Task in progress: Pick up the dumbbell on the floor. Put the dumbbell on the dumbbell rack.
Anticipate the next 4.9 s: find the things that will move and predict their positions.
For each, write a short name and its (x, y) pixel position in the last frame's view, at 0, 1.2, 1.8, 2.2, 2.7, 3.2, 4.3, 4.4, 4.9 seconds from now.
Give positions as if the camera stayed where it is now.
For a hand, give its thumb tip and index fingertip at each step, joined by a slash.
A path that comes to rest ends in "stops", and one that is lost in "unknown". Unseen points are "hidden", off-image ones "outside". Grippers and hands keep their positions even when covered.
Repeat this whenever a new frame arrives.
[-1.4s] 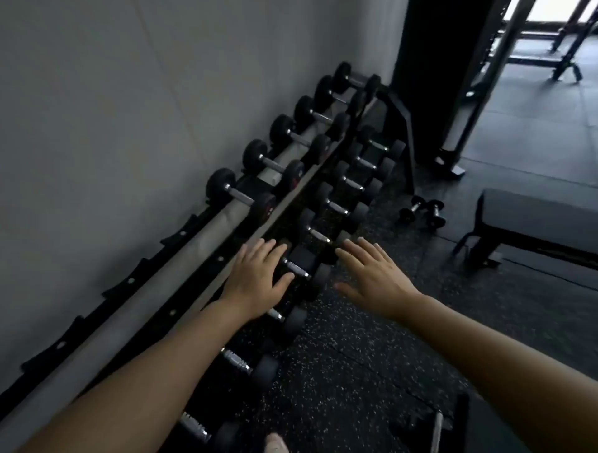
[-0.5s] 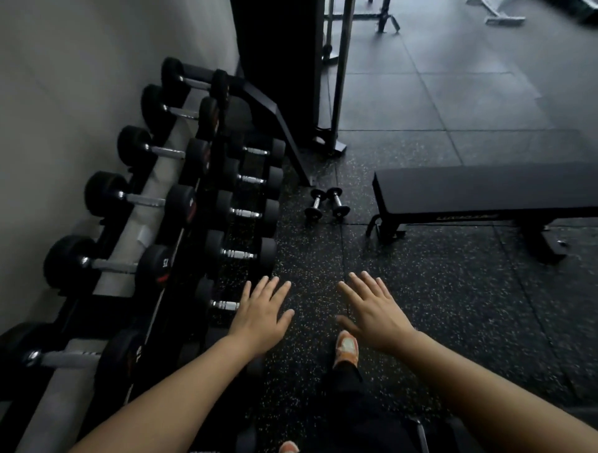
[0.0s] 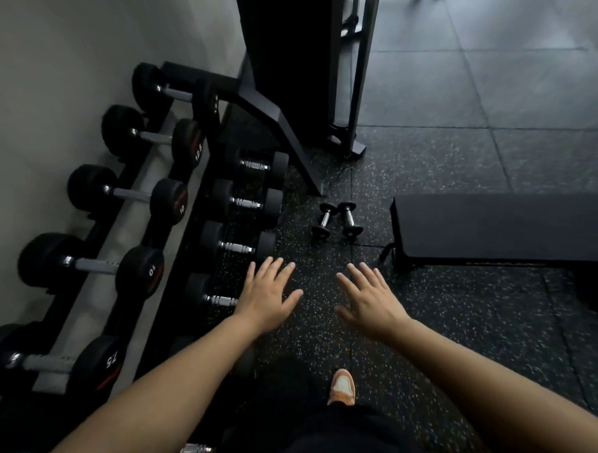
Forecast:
small black dumbbell with thin heads: (324, 220) (324, 220) (324, 220) (326, 223) (326, 222) (325, 191) (312, 286) (320, 326) outside
small black dumbbell with thin heads: (349, 219) (349, 219) (349, 219) (350, 220) (350, 218) (355, 186) (325, 215) (324, 244) outside
left hand: (299, 288)/(290, 260) (337, 178)/(332, 172) (334, 215)/(331, 207) (330, 214)/(326, 216) (330, 211)/(327, 215) (328, 180)/(328, 185) (289, 275)/(295, 277) (292, 320)/(298, 319) outside
right hand: (335, 305)/(339, 269) (355, 183)/(356, 175) (344, 218)/(344, 212) (343, 213)/(351, 213) (345, 210)/(349, 216) (349, 177)/(352, 182) (306, 219)/(318, 219) (302, 252)/(312, 254) outside

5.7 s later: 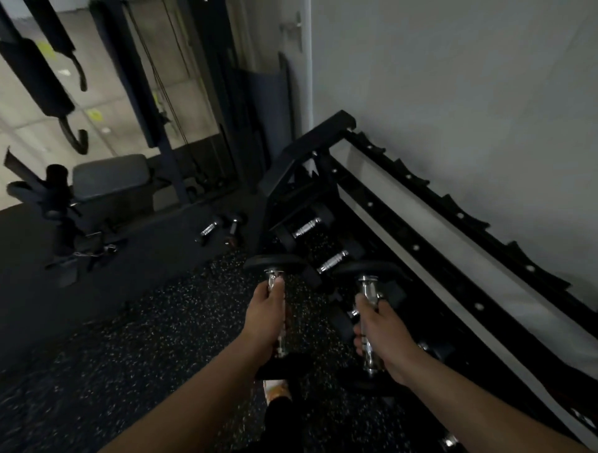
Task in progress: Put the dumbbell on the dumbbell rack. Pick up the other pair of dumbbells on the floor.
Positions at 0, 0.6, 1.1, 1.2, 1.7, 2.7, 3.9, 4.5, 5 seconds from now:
small black dumbbell with thin heads: (278, 315) (273, 183) (319, 138) (326, 137) (350, 142) (353, 149) (352, 148) (352, 148) hidden
small black dumbbell with thin heads: (370, 327) (335, 204) (360, 164) (365, 163) (384, 172) (391, 187) (399, 190) (399, 190) hidden
left hand: (280, 278)/(284, 289) (280, 157)/(282, 168) (329, 117)/(329, 129) (338, 116)/(338, 128) (364, 129)/(360, 140) (364, 144)/(361, 144) (331, 132)/(330, 136) (214, 155)/(210, 157) (168, 175)/(167, 172)
right hand: (357, 292)/(356, 306) (331, 180)/(330, 194) (363, 140)/(357, 154) (370, 139)/(364, 152) (391, 150)/(383, 164) (400, 166)/(395, 176) (352, 142)/(370, 152) (241, 149)/(260, 147) (193, 171)/(211, 167)

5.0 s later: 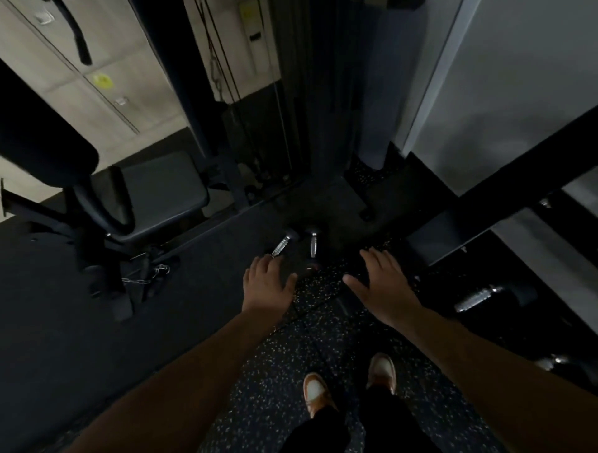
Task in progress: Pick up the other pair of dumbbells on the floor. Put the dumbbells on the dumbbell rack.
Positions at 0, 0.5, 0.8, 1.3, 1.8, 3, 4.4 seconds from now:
black dumbbell with thicker heads: (281, 246) (281, 246) (281, 246) (281, 246) (281, 249) (281, 246) (388, 265)
black dumbbell with thicker heads: (313, 247) (313, 247) (313, 247) (313, 247) (315, 250) (314, 254) (462, 367)
left hand: (293, 273)/(282, 257) (282, 240)/(273, 233) (291, 235)/(280, 228) (292, 244)/(284, 234) (290, 239)/(285, 241) (285, 231)/(286, 239) (427, 232)/(414, 255)
right hand: (346, 275)/(364, 248) (314, 250)/(329, 236) (308, 243)/(322, 235) (299, 251)/(311, 243) (309, 240)/(317, 243) (310, 240)/(313, 246) (497, 328)/(471, 336)

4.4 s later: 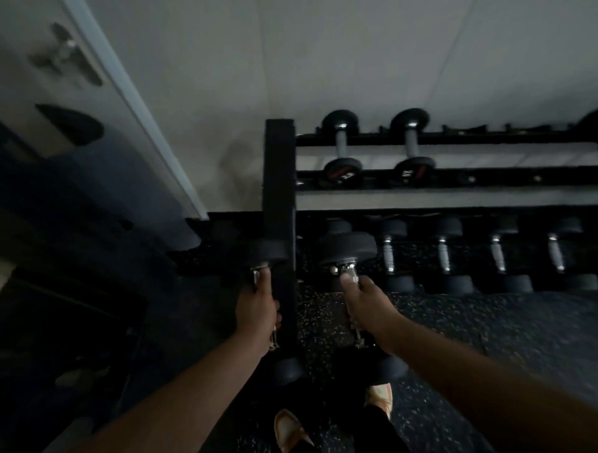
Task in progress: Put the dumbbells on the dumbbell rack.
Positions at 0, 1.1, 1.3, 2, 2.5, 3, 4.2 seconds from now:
black dumbbell with thicker heads: (267, 310) (512, 185) (510, 161) (484, 141) (485, 140) (478, 144) (487, 135)
black dumbbell with thicker heads: (357, 310) (597, 210) (596, 181) (558, 141) (552, 135) (544, 144) (542, 146)
left hand: (263, 267)/(274, 285) (513, 155)/(508, 174) (511, 133)/(508, 154) (478, 120)/(477, 136) (478, 122)/(477, 137) (468, 128)/(469, 137) (486, 120)/(479, 136)
right hand: (343, 273)/(342, 290) (597, 177)/(583, 196) (594, 150)/(584, 169) (552, 120)/(545, 137) (547, 115)/(538, 132) (538, 126)/(533, 140) (537, 128)/(536, 140)

